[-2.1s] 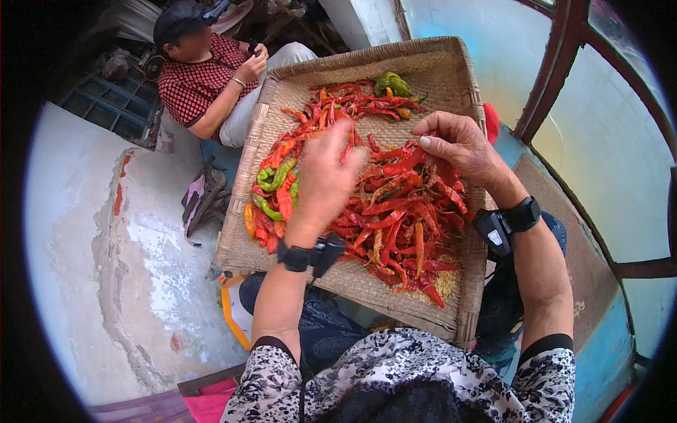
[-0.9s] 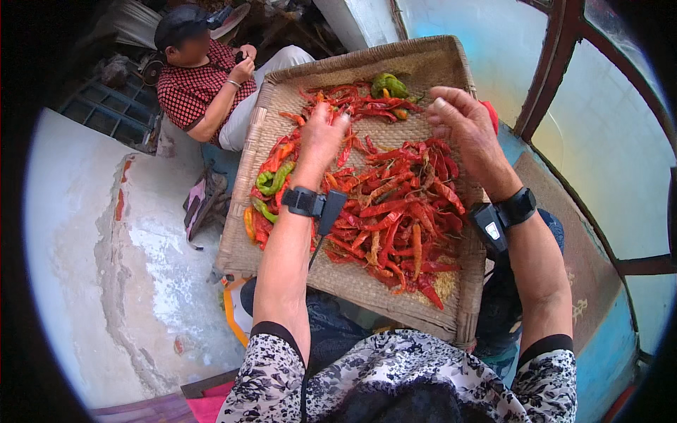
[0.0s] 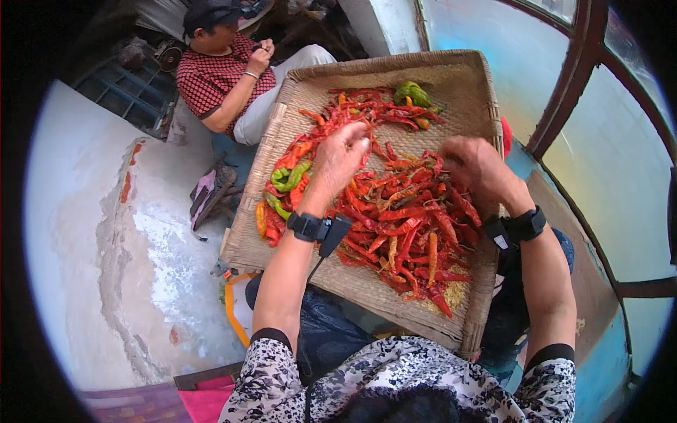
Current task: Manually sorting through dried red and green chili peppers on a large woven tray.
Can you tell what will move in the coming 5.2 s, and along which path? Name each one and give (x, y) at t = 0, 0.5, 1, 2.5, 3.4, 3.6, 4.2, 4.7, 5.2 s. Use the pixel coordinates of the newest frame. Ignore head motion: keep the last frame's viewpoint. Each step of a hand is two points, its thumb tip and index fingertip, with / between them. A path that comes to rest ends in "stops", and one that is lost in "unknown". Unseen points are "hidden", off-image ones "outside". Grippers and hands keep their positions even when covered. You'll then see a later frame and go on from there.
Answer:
left hand: (366, 140)/(363, 126) (409, 143)/(410, 144) (409, 196)/(407, 186) (405, 176)/(402, 162) (441, 219)/(438, 208) (363, 176)/(362, 168) (445, 234)/(449, 225) (417, 218)/(415, 200) (417, 217)/(414, 190)
right hand: (449, 163)/(447, 157) (452, 145)/(442, 139) (449, 198)/(440, 190) (457, 199)/(450, 190) (452, 193)/(452, 187) (461, 117)/(450, 124) (446, 204)/(440, 196) (430, 206)/(422, 201) (438, 207)/(429, 189)

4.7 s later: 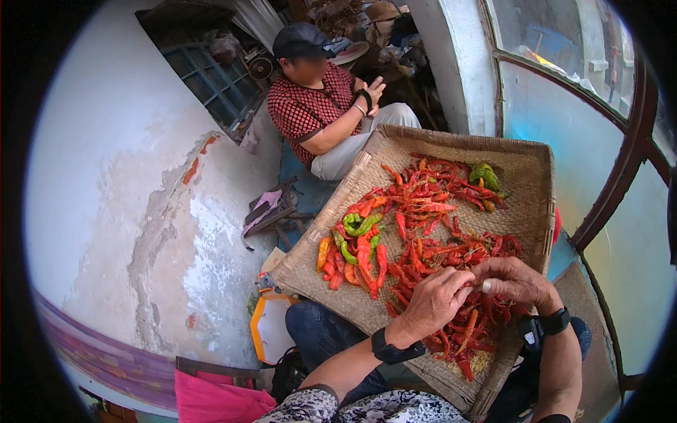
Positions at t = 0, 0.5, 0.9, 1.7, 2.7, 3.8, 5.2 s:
left hand: (468, 289)/(471, 274) (471, 288)/(474, 266) (437, 185)/(432, 169) (472, 258)/(474, 244) (462, 300)/(465, 273) (474, 280)/(480, 260) (500, 283)/(490, 273)
right hand: (482, 282)/(476, 276) (487, 284)/(483, 267) (505, 244)/(504, 236) (502, 251)/(501, 240) (496, 265)/(495, 258) (499, 278)/(493, 266) (527, 221)/(529, 208)

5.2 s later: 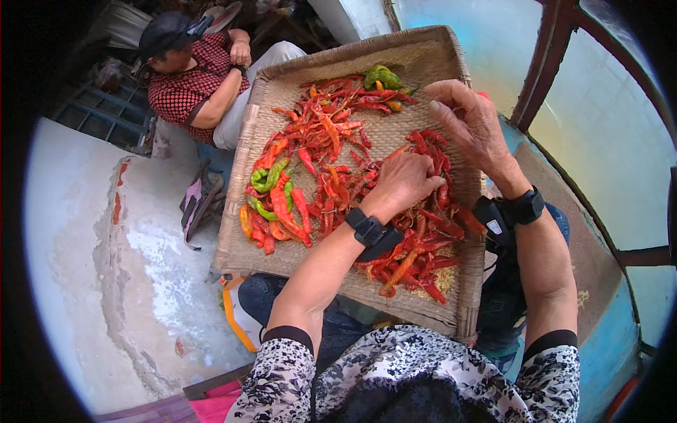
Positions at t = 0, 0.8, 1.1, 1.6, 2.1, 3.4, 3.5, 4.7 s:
left hand: (436, 183)/(422, 176) (415, 143)/(431, 124) (416, 162)/(431, 150) (379, 192)/(390, 175) (375, 232)/(378, 219) (382, 205)/(378, 191) (379, 205)/(375, 191) (391, 184)/(397, 172)
right hand: (435, 104)/(432, 90) (436, 99)/(434, 85) (438, 97)/(436, 86) (414, 143)/(412, 134) (421, 206)/(411, 195) (420, 183)/(406, 166) (418, 189)/(404, 173) (414, 172)/(410, 161)

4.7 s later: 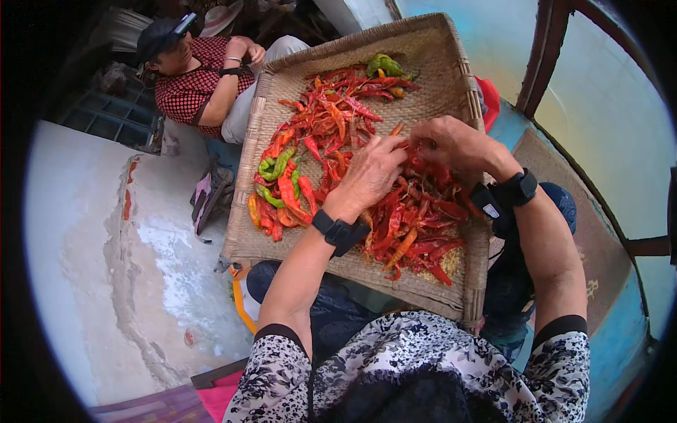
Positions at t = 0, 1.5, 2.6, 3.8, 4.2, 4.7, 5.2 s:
left hand: (395, 167)/(401, 156) (363, 124)/(351, 100) (393, 153)/(383, 147) (380, 140)/(380, 129) (407, 154)/(403, 148) (370, 125)/(370, 109) (420, 151)/(415, 141)
right hand: (417, 155)/(412, 144) (422, 164)/(418, 160) (421, 163)/(410, 152) (417, 125)/(415, 115) (421, 123)/(420, 114) (420, 140)/(410, 127) (428, 118)/(421, 107)

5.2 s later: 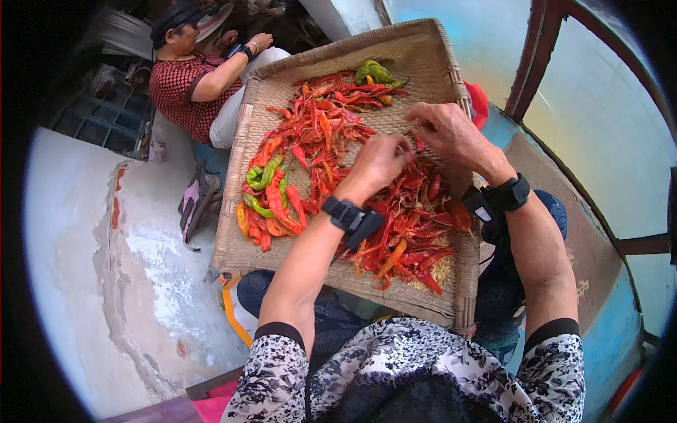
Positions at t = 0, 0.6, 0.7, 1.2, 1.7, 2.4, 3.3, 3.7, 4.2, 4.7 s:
long red dried chili: hidden hidden hidden hidden hidden hidden hidden (394, 163) (392, 179) (374, 147)
broad red dried chili: hidden (330, 105) (313, 90) hidden hidden hidden hidden hidden hidden hidden
left hand: (410, 159)/(405, 148) (318, 104)/(317, 88) (296, 91)/(292, 78) (429, 161)/(423, 157) (371, 135)/(373, 131) (416, 155)/(408, 149) (382, 134)/(381, 118) (396, 150)/(395, 146) (371, 151)/(370, 140) (350, 138)/(352, 131)
right hand: (419, 126)/(412, 115) (416, 140)/(407, 129) (417, 139)/(409, 130) (421, 125)/(410, 116) (418, 137)/(409, 128) (428, 106)/(418, 97) (421, 131)/(415, 122) (424, 129)/(417, 120) (395, 175)/(395, 162) (405, 122)/(412, 128)

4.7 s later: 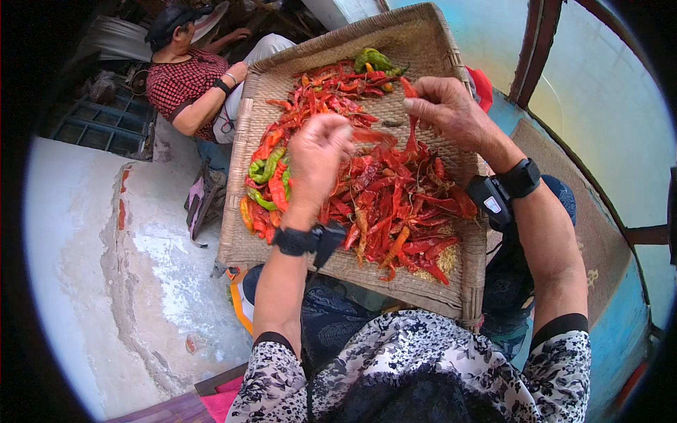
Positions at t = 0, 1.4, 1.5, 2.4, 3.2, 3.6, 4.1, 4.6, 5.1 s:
plump orange-red chili: hidden hidden hidden hidden hidden hidden (357, 164) (353, 169) (334, 174)
long red dried chili: (372, 136) (406, 177) (406, 177) (407, 186) hidden hidden hidden hidden hidden
small red dried chili: (408, 91) (382, 127) (366, 135) hidden hidden hidden hidden hidden hidden
long orange-brown chili: hidden hidden hidden hidden hidden hidden (385, 202) (384, 183) (384, 183)
left hand: (347, 128)/(348, 120) (374, 142)/(374, 127) (375, 146)/(375, 133) (375, 187)/(374, 175) (342, 157)/(333, 156) (400, 194)/(400, 174) (365, 212)/(367, 200) (350, 178)/(347, 166) (324, 174)/(324, 168)
right hand: (403, 109)/(410, 114) (403, 113)/(402, 106) (400, 129)/(396, 117) (407, 178)/(409, 164) (403, 142)/(406, 136) (409, 151)/(402, 139) (419, 166)/(418, 162) (412, 158)/(409, 153) (409, 148)/(404, 139)

